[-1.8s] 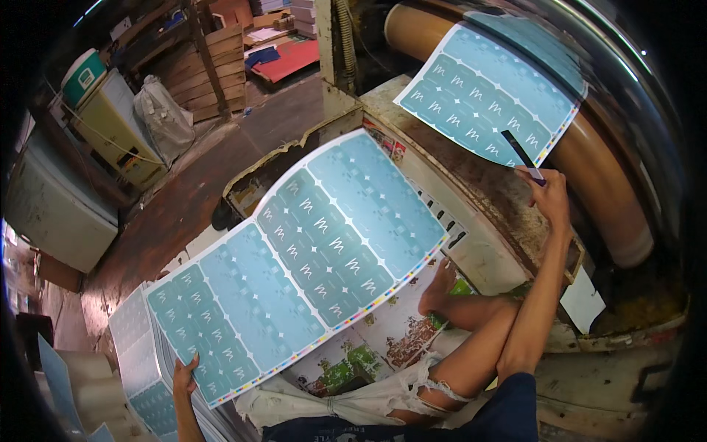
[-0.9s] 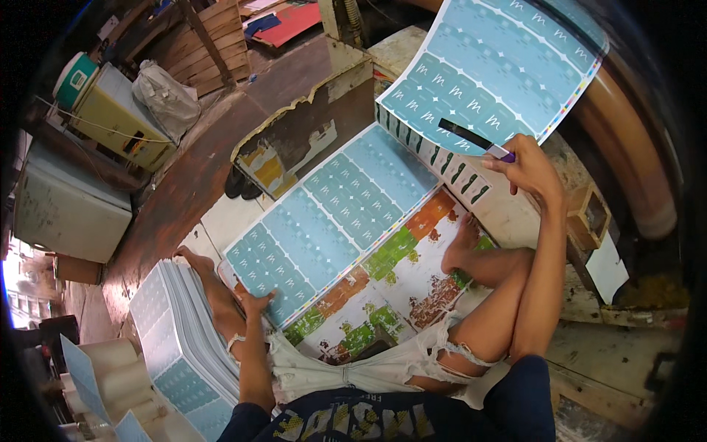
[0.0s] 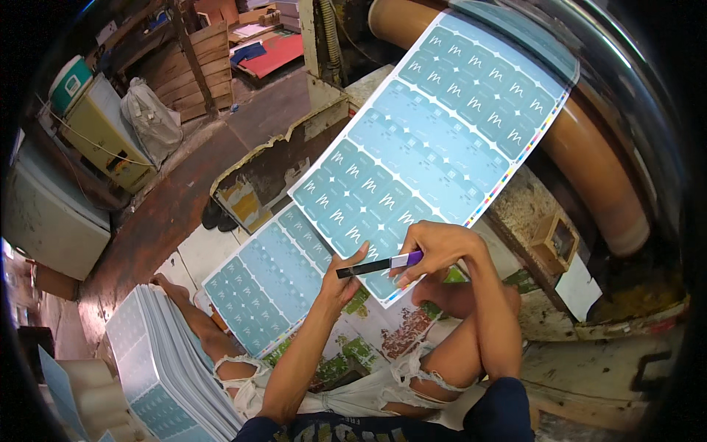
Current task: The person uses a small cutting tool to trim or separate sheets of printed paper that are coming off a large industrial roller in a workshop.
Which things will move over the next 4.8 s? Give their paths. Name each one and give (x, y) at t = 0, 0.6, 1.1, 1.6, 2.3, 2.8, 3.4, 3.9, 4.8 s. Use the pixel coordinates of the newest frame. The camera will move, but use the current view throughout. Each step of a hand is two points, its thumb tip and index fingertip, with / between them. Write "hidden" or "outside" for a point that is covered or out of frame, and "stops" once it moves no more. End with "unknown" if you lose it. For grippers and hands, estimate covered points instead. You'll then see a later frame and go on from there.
purple-handled knife: (381, 265) (548, 153) (548, 169) (562, 132) (548, 111) (541, 113) (460, 182) (430, 198) (381, 264)
teal printed sheet: (453, 127) (447, 129) (411, 161) (403, 172) (379, 205) (349, 209) (312, 257) (318, 249) (292, 241)
teal printed sheet: hidden hidden hidden (522, 36) (517, 51) (502, 72) (469, 109) (459, 124) (446, 128)
left hand: (363, 242)/(363, 234) (347, 266)/(340, 255) (314, 301)/(307, 287) (301, 311)/(295, 297) (283, 330)/(277, 321) (246, 335)/(239, 331) (244, 322)/(241, 318) (262, 315)/(242, 312) (368, 241)/(371, 237)
right hand: (408, 278)/(411, 271) (546, 140)/(539, 142) (554, 155)/(547, 153) (566, 116)/(558, 117) (556, 120)/(551, 100) (543, 125)/(538, 119) (468, 191)/(468, 187) (436, 214)/(442, 216) (407, 281)/(407, 272)

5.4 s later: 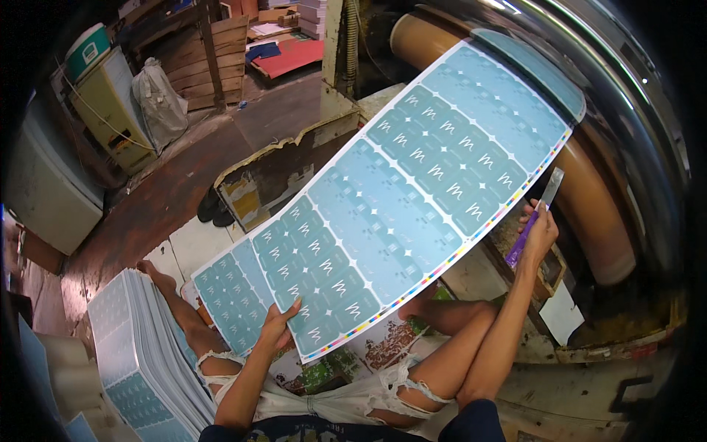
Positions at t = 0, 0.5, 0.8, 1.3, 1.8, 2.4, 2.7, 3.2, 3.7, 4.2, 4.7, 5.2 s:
purple-handled knife: (536, 215) (564, 170) (553, 168) (539, 160) (454, 221) (438, 209) (416, 220) (383, 244) (334, 280) (304, 317) (275, 333) (538, 187)
teal printed sheet: (411, 188) (437, 174) (433, 184) (395, 206) (238, 337) (222, 310) (241, 301) (212, 313) stops
teal printed sheet: hidden (522, 76) (520, 78) (516, 88) (388, 201) (396, 166) (380, 191) (339, 218) (336, 222) (362, 218) (370, 211) (365, 221)
left hand: (301, 302)/(300, 293) (290, 311)/(285, 299) (276, 315)/(273, 302) (256, 335)/(254, 322) (213, 347)/(211, 338) (202, 327)/(200, 322) (218, 318)/(213, 312) (188, 321)/(177, 319) (191, 327)/(183, 327) (196, 327)/(184, 326) (265, 311)/(279, 310) (259, 329)/(256, 316)
right hand: (542, 201)/(533, 199) (568, 159)/(564, 158) (556, 155)/(550, 155) (552, 170)/(553, 143) (457, 239)/(451, 225) (434, 228)/(436, 221) (413, 239)/(418, 236) (376, 266)/(390, 272) (342, 301)/(356, 296) (319, 331)/(334, 322) (292, 346)/(314, 337) (538, 173)/(533, 170)

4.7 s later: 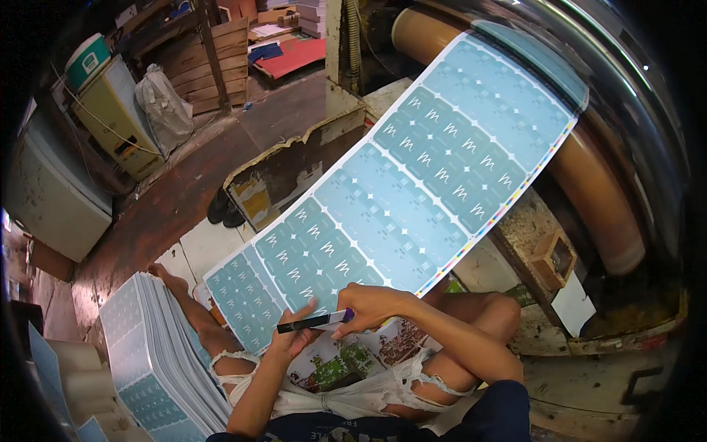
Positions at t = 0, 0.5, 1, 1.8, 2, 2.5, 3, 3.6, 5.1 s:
purple-handled knife: (316, 322) (561, 163) (563, 177) (518, 173) (486, 202) (467, 204) (412, 239) (381, 264) (562, 160)
teal printed sheet: (418, 182) (398, 203) (377, 224) (312, 275) (304, 282) (314, 269) (312, 269) (336, 285) hidden
teal printed sheet: hidden (519, 76) (513, 86) (489, 125) (474, 146) (468, 154) (459, 165) (448, 182) (416, 199)
left hand: (298, 301)/(312, 300) (289, 323)/(283, 310) (268, 338)/(266, 326) (234, 352)/(228, 342) (238, 339)/(236, 332) (249, 322)/(225, 311) (296, 335)/(270, 321) (366, 254)/(367, 247) (324, 310)/(322, 301)
right hand: (337, 334)/(358, 323) (560, 150)/(554, 147) (547, 176)/(554, 169) (521, 192)/(516, 178) (491, 224)/(486, 209) (467, 218)/(472, 220) (428, 252)/(438, 249) (399, 284)/(404, 278) (565, 149)/(561, 147)

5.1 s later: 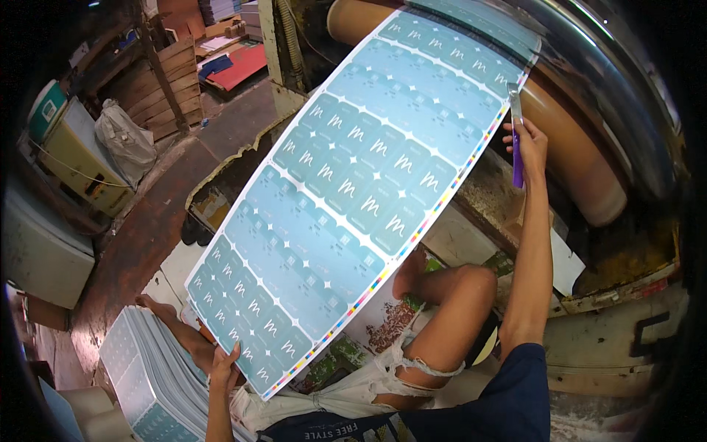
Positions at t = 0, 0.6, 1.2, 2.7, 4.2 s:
purple-handled knife: (516, 133) (519, 134) (514, 102) (333, 248) (519, 140)
teal printed sheet: (331, 210) (320, 231) (326, 230) (258, 273) (189, 319)
teal printed sheet: (455, 46) (457, 52) (464, 49) (411, 123) (345, 200)
left hand: (238, 345)/(240, 335) (235, 362)/(235, 353) (235, 365)/(232, 359) (226, 347)/(208, 351) (235, 340)/(233, 328)
right hand: (517, 117)/(512, 116) (511, 131)/(513, 126) (529, 123)/(513, 102) (351, 265)/(369, 268) (522, 124)/(515, 123)

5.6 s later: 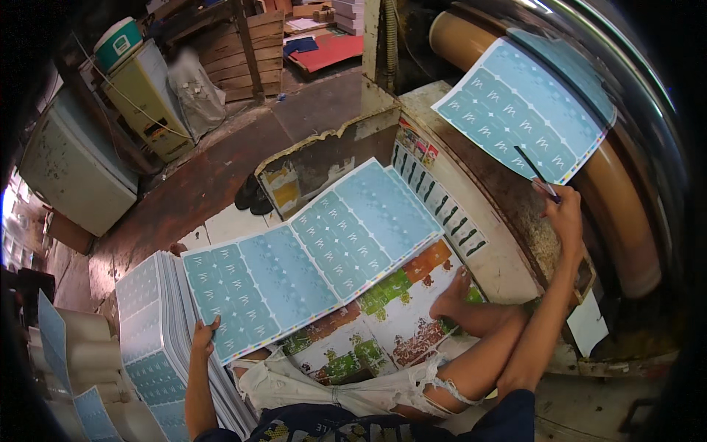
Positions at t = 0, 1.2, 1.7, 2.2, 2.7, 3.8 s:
purple-handled knife: (538, 175) (508, 185) (418, 283) (353, 280) (320, 301) (517, 262)
teal printed sheet: (313, 263) (319, 239) (319, 239) (319, 239) (319, 239) hidden
teal printed sheet: (521, 110) (571, 45) (465, 148) (368, 189) (375, 200) (308, 262)
right hand: (551, 199)/(540, 178) (548, 208)/(555, 220) (441, 303)/(448, 291) (359, 307)/(371, 303) (326, 325)/(337, 319) (527, 249)/(518, 249)

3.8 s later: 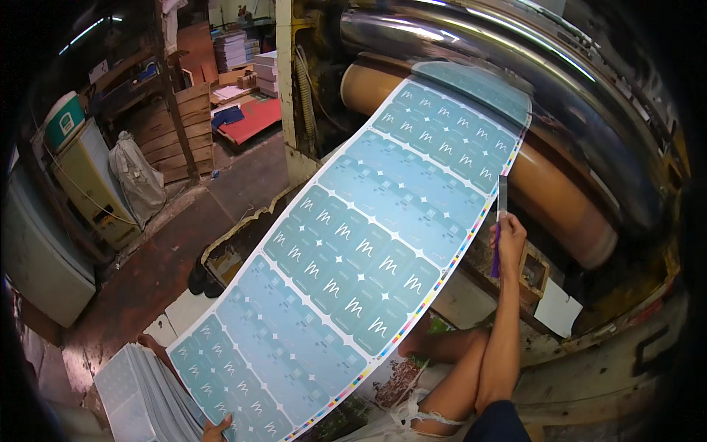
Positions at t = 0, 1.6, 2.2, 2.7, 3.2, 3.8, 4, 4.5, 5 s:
purple-handled knife: (500, 224) (477, 203) (430, 249) (379, 335) (333, 422) (415, 294) (522, 186) (516, 178) (498, 125)
teal printed sheet: (318, 301) (307, 336) (277, 325) (279, 332) (234, 364) (190, 355) (190, 355) hidden hidden
teal printed sheet: (451, 130) (448, 129) (424, 167) (360, 227) (362, 229) (355, 246) (353, 257) (323, 295) (308, 301)
teal printed sheet: hidden hidden hidden hidden hidden (454, 96) (457, 97) (447, 116) (447, 100)
left hand: (227, 417)/(220, 404) outside/(199, 438) (213, 394)/(208, 389) (246, 402)/(207, 393) (258, 413)/(228, 394) (251, 381)/(246, 371) (240, 388)/(234, 377) (221, 412)/(214, 399) (206, 424)/(197, 414)
right hand: (504, 212)/(497, 216) (495, 211)/(483, 200) (440, 257)/(434, 250) (399, 345)/(380, 327) (352, 427)/(329, 405) (439, 301)/(424, 296) (520, 173)/(514, 174) (504, 193)/(505, 179) (505, 144)/(498, 132)

